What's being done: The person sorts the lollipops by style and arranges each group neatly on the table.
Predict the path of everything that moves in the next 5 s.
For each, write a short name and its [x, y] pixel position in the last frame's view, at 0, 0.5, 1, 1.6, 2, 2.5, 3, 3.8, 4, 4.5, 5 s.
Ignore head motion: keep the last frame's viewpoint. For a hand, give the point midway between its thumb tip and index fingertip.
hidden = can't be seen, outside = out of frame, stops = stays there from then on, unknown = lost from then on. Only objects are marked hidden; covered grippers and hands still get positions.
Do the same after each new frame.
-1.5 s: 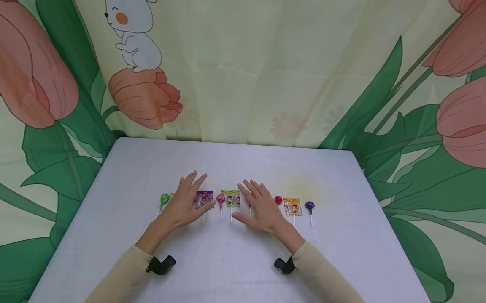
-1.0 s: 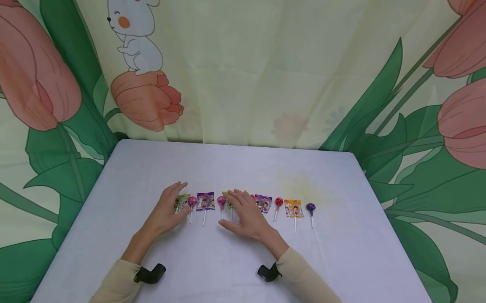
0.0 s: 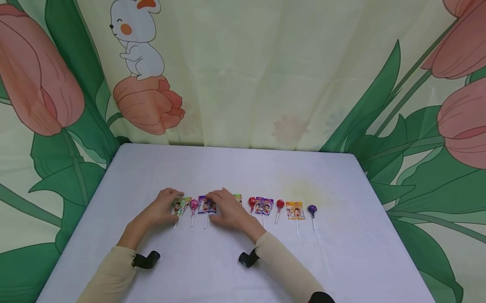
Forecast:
green flat-packet lollipop: [180, 206] [181, 206] [181, 200] [184, 185] [186, 181] stops
purple flat-packet lollipop: [207, 205] [207, 205] [207, 206] [207, 206] [207, 207] [207, 207] [207, 206] [205, 205] [205, 205] [205, 203] [208, 189]
left hand: [183, 207] [184, 208] [183, 203] [187, 187] [188, 183] stops
right hand: [209, 207] [210, 208] [210, 208] [210, 208] [210, 209] [210, 209] [209, 209] [208, 208] [208, 209] [208, 208] [210, 194]

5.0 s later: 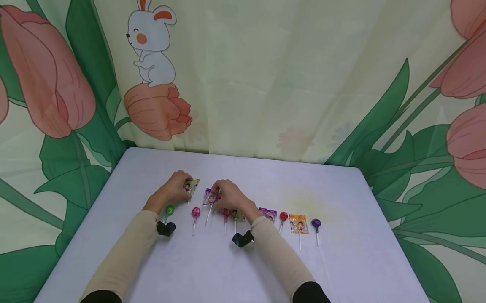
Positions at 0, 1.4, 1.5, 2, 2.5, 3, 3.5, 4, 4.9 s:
purple flat-packet lollipop: [212, 197] [207, 189] stops
right hand: [214, 202] [211, 192] [211, 192] [212, 194] [212, 198] [215, 201] [220, 204] [227, 209] [237, 215]

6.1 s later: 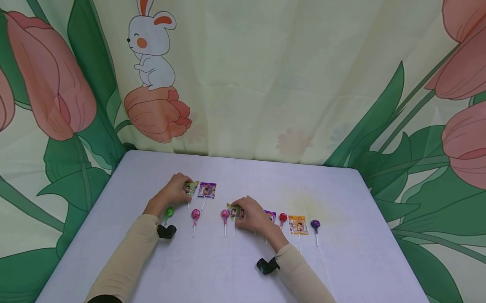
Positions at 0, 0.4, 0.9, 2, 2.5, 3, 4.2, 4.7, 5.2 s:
green flat-packet lollipop: [236, 212] [237, 212] [236, 211] [237, 210] [236, 203] [233, 194] [225, 190] stops
right hand: [236, 214] [236, 215] [237, 214] [236, 214] [238, 205] [232, 196] [224, 193] stops

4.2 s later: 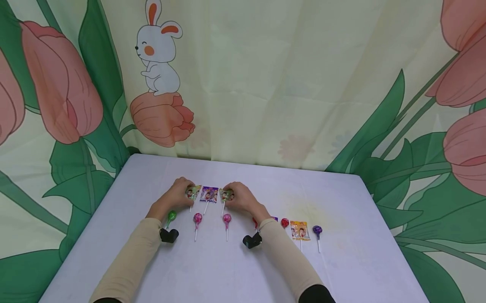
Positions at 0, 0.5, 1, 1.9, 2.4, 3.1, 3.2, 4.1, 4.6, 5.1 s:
right hand: [226, 197] [227, 198] [228, 199] [233, 209] [234, 216] [239, 218] [240, 218] [256, 218] [263, 222] [267, 226]

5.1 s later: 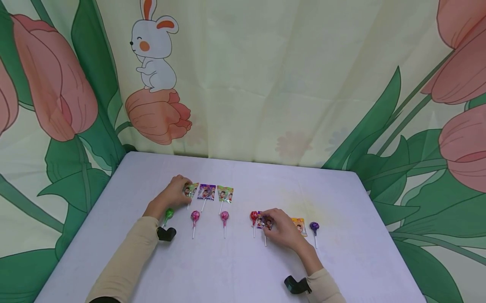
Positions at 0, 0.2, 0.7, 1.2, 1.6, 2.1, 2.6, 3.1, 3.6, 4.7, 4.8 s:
purple flat-packet lollipop: [265, 221] [265, 220] [265, 220] [266, 219] [266, 219] [267, 218] [267, 212] [262, 206] [257, 203] [246, 198] [246, 198]
right hand: [265, 223] [266, 224] [266, 225] [266, 222] [266, 222] [267, 221] [267, 214] [263, 208] [257, 205] [246, 202] [245, 202]

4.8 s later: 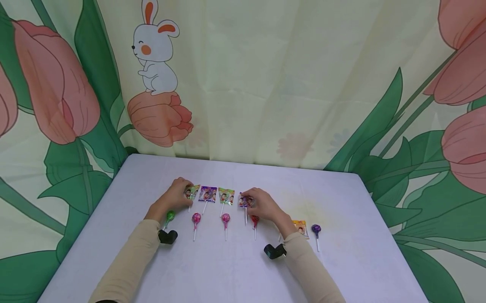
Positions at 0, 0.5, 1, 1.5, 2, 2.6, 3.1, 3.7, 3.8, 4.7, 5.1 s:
right hand: [246, 204] [244, 203] [245, 203] [245, 204] [248, 209] [249, 212] [254, 214] [261, 216] [262, 217] [276, 220] [281, 221]

